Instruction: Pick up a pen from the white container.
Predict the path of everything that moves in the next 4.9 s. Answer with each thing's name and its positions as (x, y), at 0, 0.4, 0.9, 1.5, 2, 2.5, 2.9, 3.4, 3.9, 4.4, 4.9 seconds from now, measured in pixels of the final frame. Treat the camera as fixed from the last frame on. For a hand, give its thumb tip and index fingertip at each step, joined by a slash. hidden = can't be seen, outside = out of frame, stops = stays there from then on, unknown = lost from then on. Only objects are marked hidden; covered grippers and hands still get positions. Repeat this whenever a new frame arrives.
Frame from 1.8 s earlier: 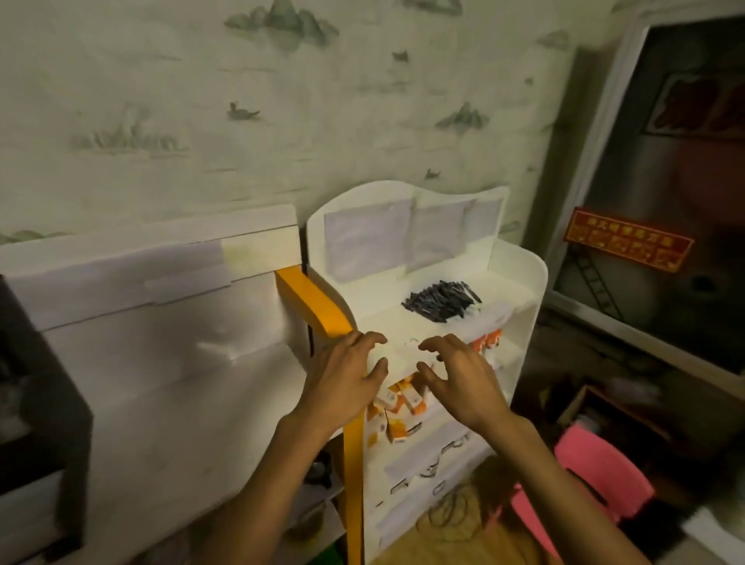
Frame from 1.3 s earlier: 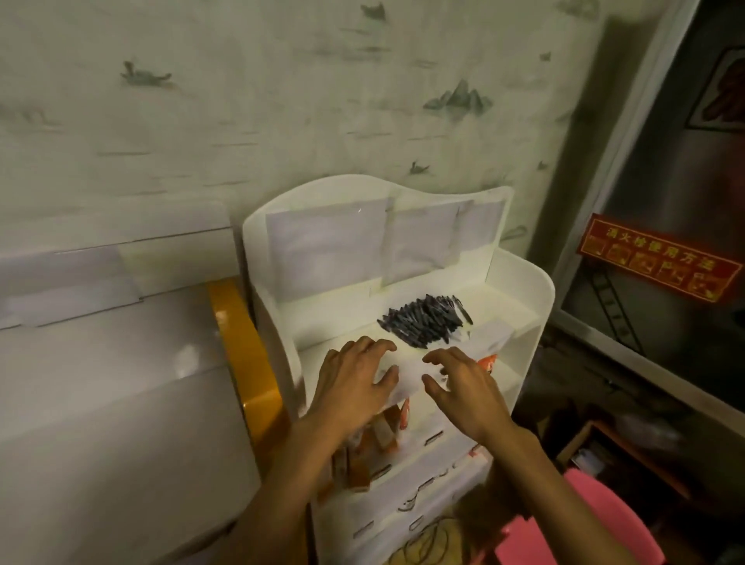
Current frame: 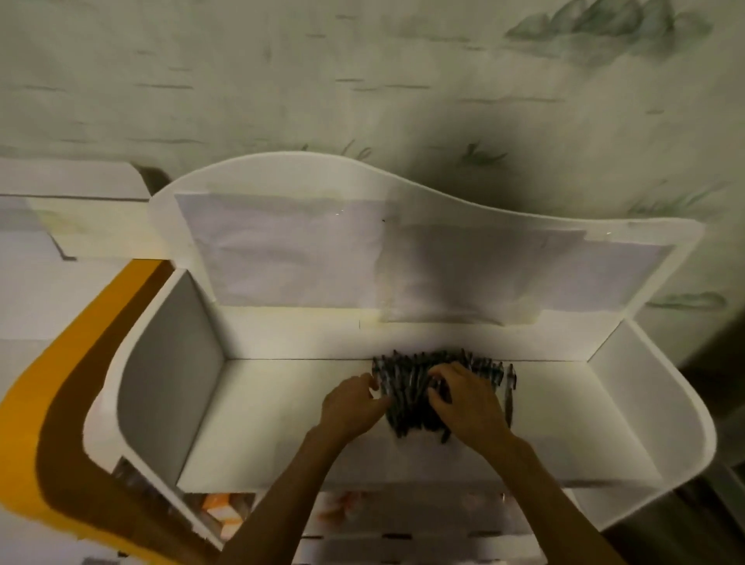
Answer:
bunch of black pens: hidden (377, 378) (371, 378) (349, 368) (359, 374) (348, 371) (319, 345) (311, 376) (317, 354) (236, 313) outside
left hand: (397, 393)/(377, 389) (405, 388)/(372, 388) (402, 390)/(375, 399) (364, 384)/(350, 390) (375, 381)/(360, 394) (354, 380)/(350, 393) (339, 356)/(337, 365) (331, 367)/(329, 378) (339, 365)/(333, 377) (258, 324)/(256, 334) outside
right hand: (429, 386)/(429, 372) (441, 379)/(439, 367) (444, 379)/(440, 369) (437, 378)/(433, 364) (444, 381)/(438, 371) (432, 380)/(426, 366) (412, 365)/(407, 359) (415, 378)/(408, 368) (411, 372)/(403, 363) (316, 332)/(307, 316) (37, 359)/(20, 337)

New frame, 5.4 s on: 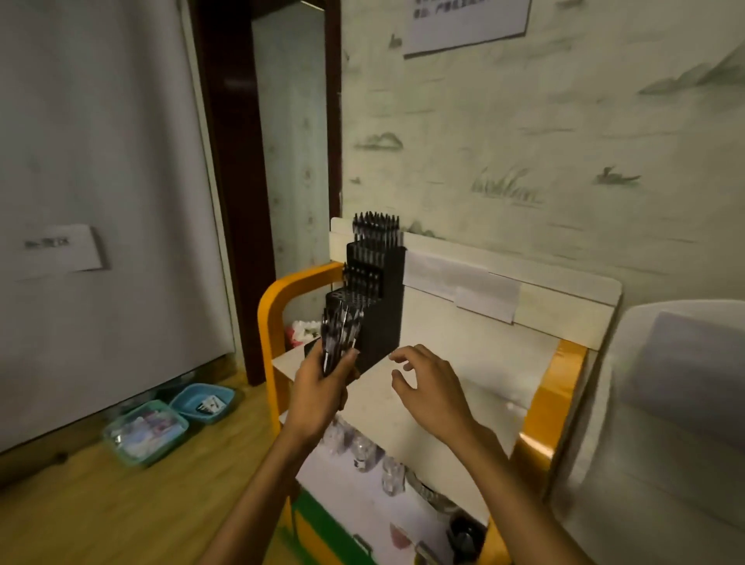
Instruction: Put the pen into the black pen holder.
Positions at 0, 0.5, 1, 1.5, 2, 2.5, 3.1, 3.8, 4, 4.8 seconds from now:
bunch of black pens: (338, 338) (273, 313) (288, 263) (311, 256) (322, 251) stops
black pen: hidden hidden hidden hidden hidden (349, 253) (348, 269) (348, 284) hidden hidden
left hand: (351, 350)/(352, 349) (280, 327)/(283, 325) (292, 271)/(295, 270) (315, 263)/(317, 266) (326, 259)/(328, 261) (330, 261)/(326, 269) (322, 259)/(322, 266) (323, 264)/(324, 270) (326, 265)/(329, 266) (322, 259)/(330, 270)
right hand: (390, 374)/(386, 358) (326, 339)/(325, 327) (320, 291)/(321, 283) (329, 270)/(330, 265) (336, 254)/(335, 257) (351, 250)/(353, 251) (347, 266)/(353, 265) (347, 280)/(352, 279) (346, 278)/(347, 283) (338, 251)/(341, 253)

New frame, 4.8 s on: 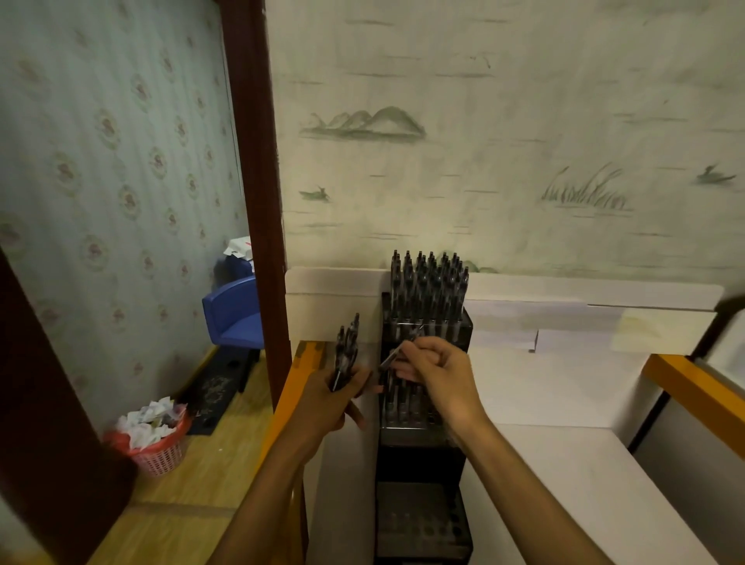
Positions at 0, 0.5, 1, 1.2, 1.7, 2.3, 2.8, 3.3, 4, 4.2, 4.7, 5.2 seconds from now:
black pen: (402, 348) (454, 373) (451, 348) (435, 362) (425, 367) (417, 391) hidden hidden hidden hidden hidden hidden
black pen: hidden hidden hidden hidden (352, 340) (363, 344) (372, 351) (391, 348) (448, 353) (439, 359) (435, 373) (432, 386)
left hand: (365, 369)/(370, 378) (358, 373)/(365, 381) (353, 368)/(361, 374) (353, 367)/(354, 376) (348, 367)/(349, 365) (350, 371)/(354, 373) (359, 372)/(361, 370) (366, 378)/(369, 372) (344, 359)/(358, 366) (343, 361)/(356, 367) (350, 361)/(361, 369) (349, 368)/(360, 373)
right hand: (406, 346)/(401, 345) (457, 364)/(460, 356) (457, 342)/(459, 336) (439, 351)/(440, 340) (426, 354)/(426, 345) (415, 380)/(417, 372) (406, 371)/(411, 388) (396, 346)/(392, 345) (444, 354)/(445, 346) (438, 361)/(438, 352) (434, 362)/(434, 355) (430, 377)/(431, 369)

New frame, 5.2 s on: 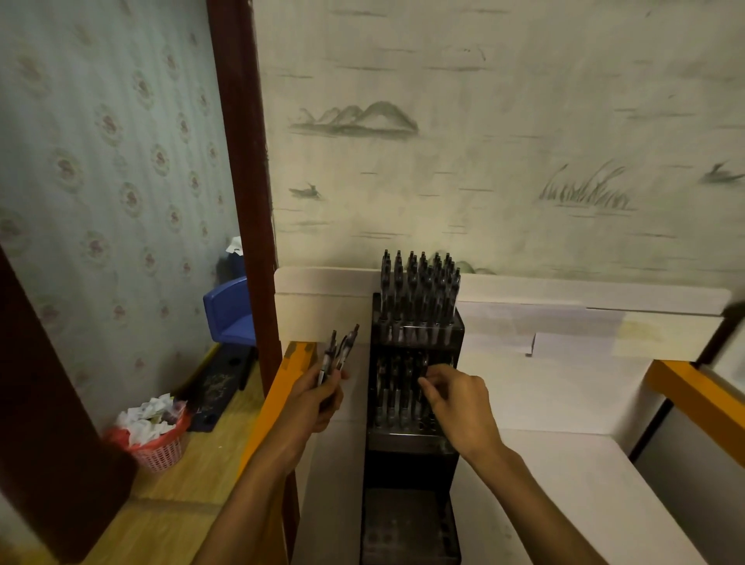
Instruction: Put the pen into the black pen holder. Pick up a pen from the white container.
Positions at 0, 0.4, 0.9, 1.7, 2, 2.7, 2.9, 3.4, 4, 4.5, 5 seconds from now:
bunch of black pens: (335, 358) (340, 361) (370, 370) hidden hidden hidden hidden hidden hidden hidden hidden
black pen: hidden (355, 352) (404, 363) (449, 375) (441, 367) (437, 391) hidden hidden hidden hidden hidden
black pen: hidden hidden hidden (358, 359) (354, 357) (388, 356) (412, 361) (447, 360) (455, 368) (448, 391) hidden
left hand: (336, 371)/(348, 376) (344, 373)/(351, 376) (396, 386)/(393, 383) (351, 371)/(358, 372) (353, 374)/(358, 383) (382, 377)/(387, 384) (404, 378)/(409, 385) (415, 383)/(419, 383) (384, 381)/(384, 364) (377, 386)/(379, 370) (431, 402)/(433, 379)
right hand: (420, 381)/(421, 373) (424, 387)/(427, 382) (402, 362)/(399, 372) (446, 363)/(443, 364) (435, 368)/(437, 371) (434, 386)/(439, 398) (425, 376)/(421, 368) (457, 350)/(451, 349) (455, 361)/(453, 356) (444, 386)/(448, 383) (472, 407)/(474, 390)

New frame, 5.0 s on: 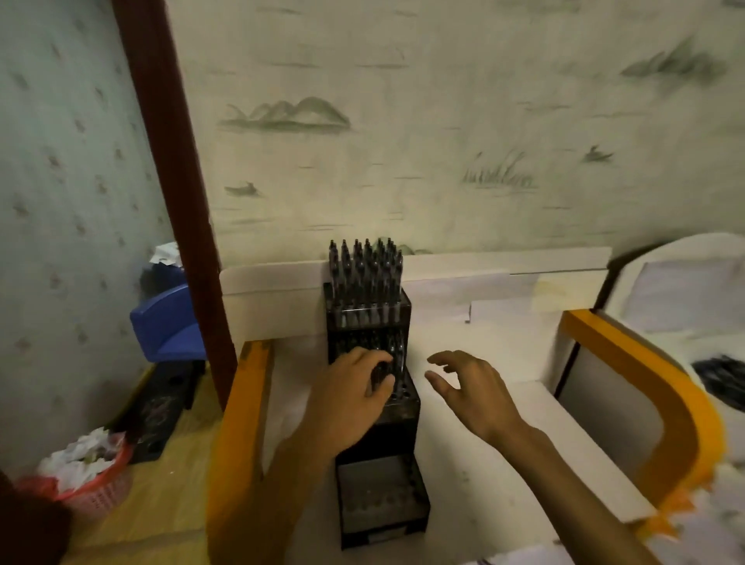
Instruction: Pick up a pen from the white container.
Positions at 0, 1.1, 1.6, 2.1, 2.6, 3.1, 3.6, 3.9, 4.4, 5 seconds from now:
bunch of black pens: hidden hidden hidden hidden hidden hidden hidden (696, 376) (689, 378) (717, 358)
left hand: (391, 373)/(391, 353) outside outside outside outside/(726, 387) (732, 375)/(724, 388) (724, 378)/(691, 385) (720, 384)/(696, 389) (699, 385)/(683, 389) (735, 356)/(711, 353)
right hand: (427, 372)/(427, 358) outside outside outside outside outside outside outside outside outside

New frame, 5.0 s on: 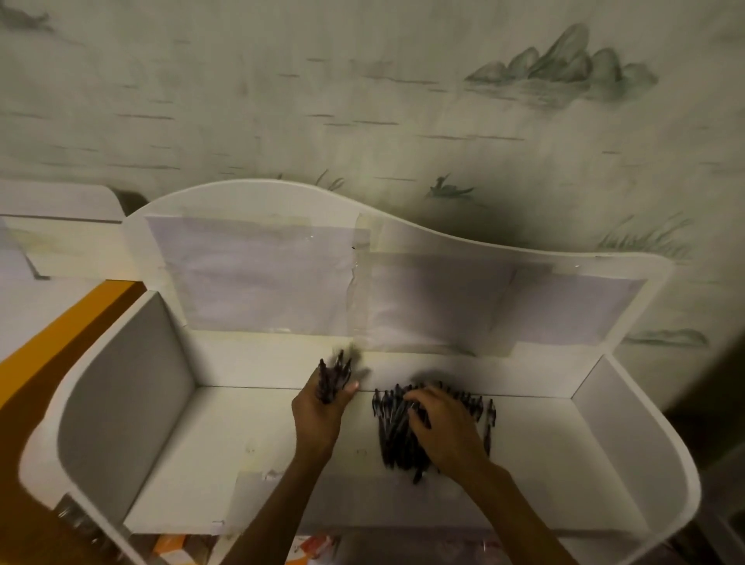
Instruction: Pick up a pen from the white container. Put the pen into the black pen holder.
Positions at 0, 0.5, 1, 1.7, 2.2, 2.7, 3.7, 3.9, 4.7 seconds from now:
bunch of black pens: (333, 380) (318, 398) (316, 368) outside outside outside outside outside outside
left hand: (355, 383)/(341, 371) (335, 399)/(334, 400) (335, 380)/(325, 394) (22, 387)/(26, 413) outside outside outside outside outside
right hand: (410, 405)/(404, 391) (411, 405)/(404, 392) (371, 390)/(364, 378) (119, 380)/(115, 361) outside outside outside outside outside

